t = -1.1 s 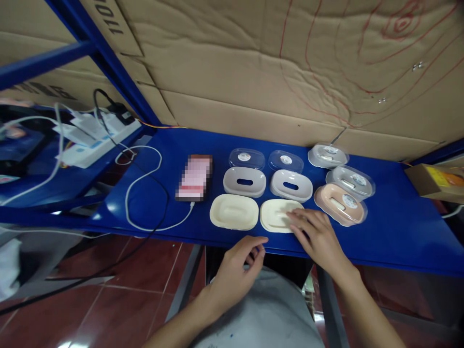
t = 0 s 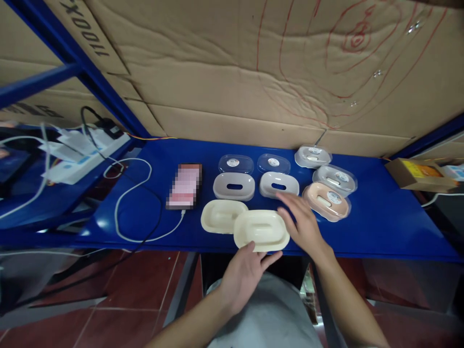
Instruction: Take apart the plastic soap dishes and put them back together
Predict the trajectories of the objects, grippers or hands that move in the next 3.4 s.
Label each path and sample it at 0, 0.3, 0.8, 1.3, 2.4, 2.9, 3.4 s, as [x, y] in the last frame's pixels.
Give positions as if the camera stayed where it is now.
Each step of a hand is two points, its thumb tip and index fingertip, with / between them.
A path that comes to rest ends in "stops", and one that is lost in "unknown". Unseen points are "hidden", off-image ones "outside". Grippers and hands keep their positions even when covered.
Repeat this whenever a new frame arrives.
gray slotted soap dish insert: [279, 185] [277, 190] [262, 219] [264, 222] [267, 231] [263, 229] [277, 201]
cream soap dish base: [261, 230] [262, 224] [263, 224] [265, 226] [268, 234] [265, 233] [278, 204]
clear soap dish lid with sticker: [274, 163] [274, 163] [274, 163] [272, 163] [267, 224] [262, 223] [275, 197]
left hand: [254, 240]/[261, 221] [248, 224]/[259, 212] [244, 221]/[259, 213] [241, 221]/[255, 209] [240, 224]/[261, 216] [238, 221]/[260, 215] [228, 248]/[236, 244]
right hand: [280, 212]/[272, 194] [278, 211]/[272, 197] [268, 243]/[254, 229] [276, 180]/[275, 165] [278, 251]/[272, 220] [272, 249]/[268, 217] [282, 218]/[280, 198]

